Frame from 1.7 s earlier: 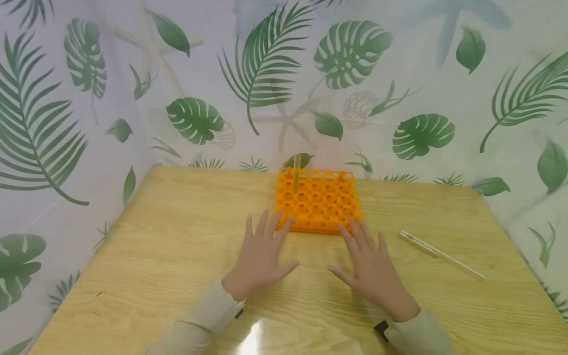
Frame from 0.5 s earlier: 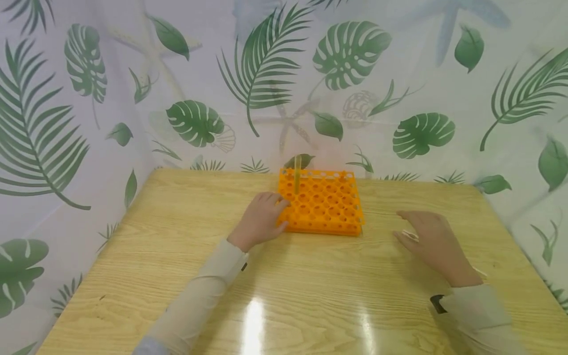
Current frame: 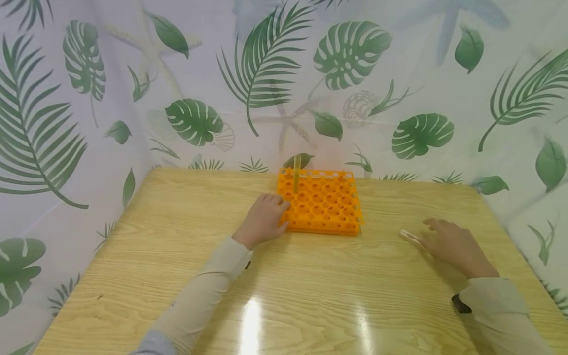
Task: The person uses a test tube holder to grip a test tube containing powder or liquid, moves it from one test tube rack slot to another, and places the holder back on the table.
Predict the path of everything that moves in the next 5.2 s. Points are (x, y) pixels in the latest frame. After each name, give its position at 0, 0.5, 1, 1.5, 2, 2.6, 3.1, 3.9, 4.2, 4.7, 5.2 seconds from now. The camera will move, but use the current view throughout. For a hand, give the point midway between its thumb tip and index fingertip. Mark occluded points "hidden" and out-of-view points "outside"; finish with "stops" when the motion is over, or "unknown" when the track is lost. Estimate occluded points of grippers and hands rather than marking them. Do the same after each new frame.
wooden test tube holder: (421, 243) (421, 239) (422, 239) (423, 242) (423, 225) (421, 198) (410, 182) (385, 145) (375, 134) (348, 127) (328, 129)
right hand: (417, 226) (417, 233) (419, 243) (421, 244) (420, 224) (424, 206) (415, 186) (398, 155) (390, 145) (365, 139) (344, 138)

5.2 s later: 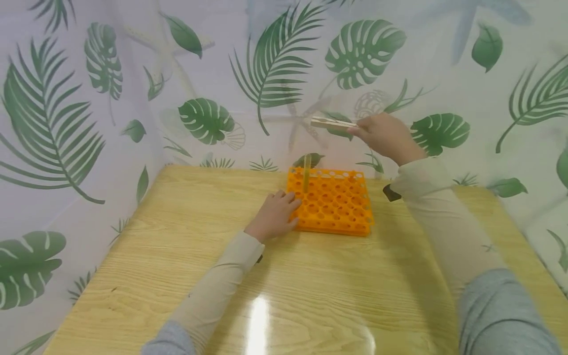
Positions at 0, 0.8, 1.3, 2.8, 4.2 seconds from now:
wooden test tube holder: (341, 126) (329, 146) (328, 152) (326, 173) (323, 182)
right hand: (355, 138) (344, 156) (344, 162) (342, 180) (337, 188)

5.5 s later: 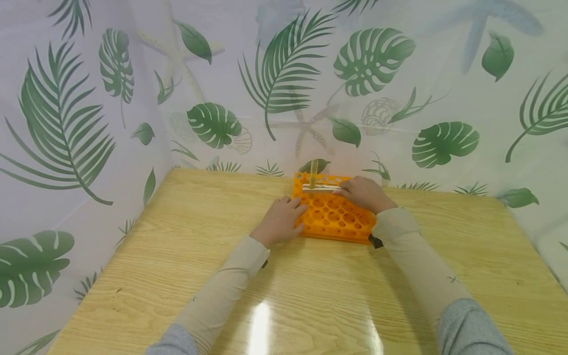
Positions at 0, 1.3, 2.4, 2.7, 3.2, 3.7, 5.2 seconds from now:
wooden test tube holder: (328, 188) (329, 185) (331, 178) (333, 177) (344, 176) (357, 176) (379, 178)
test tube with yellow contents: (313, 180) (314, 176) (315, 170) (317, 169) (327, 169) (341, 168) (364, 171)
right hand: (344, 196) (346, 191) (348, 186) (351, 184) (360, 184) (367, 181) (393, 186)

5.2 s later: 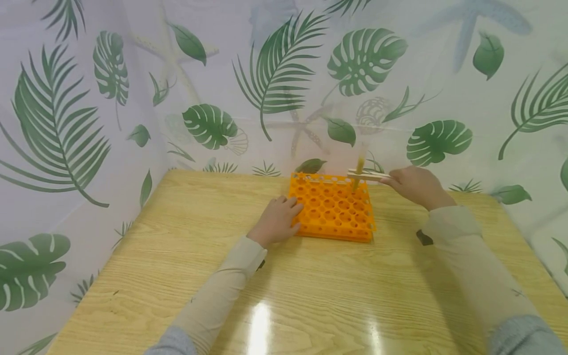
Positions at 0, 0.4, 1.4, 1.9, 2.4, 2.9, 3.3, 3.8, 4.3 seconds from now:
wooden test tube holder: (375, 177) (380, 177) (388, 180) (392, 184) (394, 189) (394, 195) (392, 201) (388, 204) (382, 207)
test tube with yellow contents: (359, 170) (365, 168) (374, 172) (378, 175) (380, 179) (380, 185) (378, 192) (374, 195) (367, 198)
right hand: (388, 185) (392, 185) (404, 191) (407, 194) (409, 198) (412, 204) (411, 210) (405, 212) (399, 214)

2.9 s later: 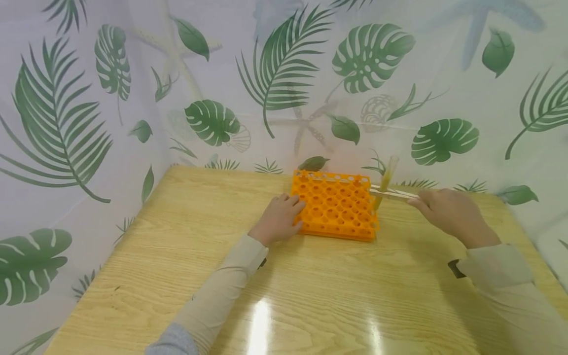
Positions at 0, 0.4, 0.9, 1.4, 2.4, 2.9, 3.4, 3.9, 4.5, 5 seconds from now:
wooden test tube holder: (399, 194) (396, 201) (392, 204) (386, 206) (378, 211) (377, 214) stops
test tube with yellow contents: (384, 184) (382, 191) (377, 194) (371, 197) (364, 202) (364, 205) stops
right hand: (416, 204) (415, 210) (409, 212) (403, 214) (397, 218) (395, 222) stops

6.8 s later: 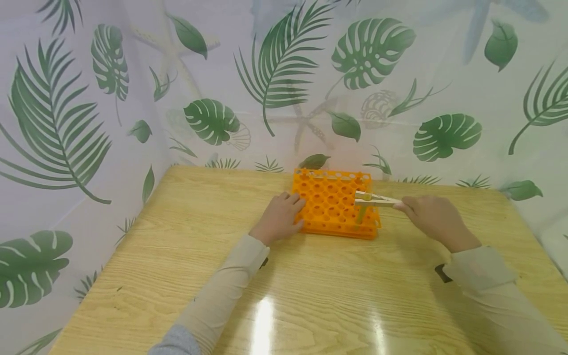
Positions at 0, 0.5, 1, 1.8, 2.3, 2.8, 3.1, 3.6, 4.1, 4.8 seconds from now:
wooden test tube holder: (383, 200) (387, 194) (389, 190) (392, 182) (394, 178) (396, 175) (397, 176) (400, 176) (406, 177) (415, 183)
right hand: (402, 208) (406, 202) (408, 198) (411, 192) (414, 189) (416, 188) (417, 188) (413, 183) (415, 184) (420, 188)

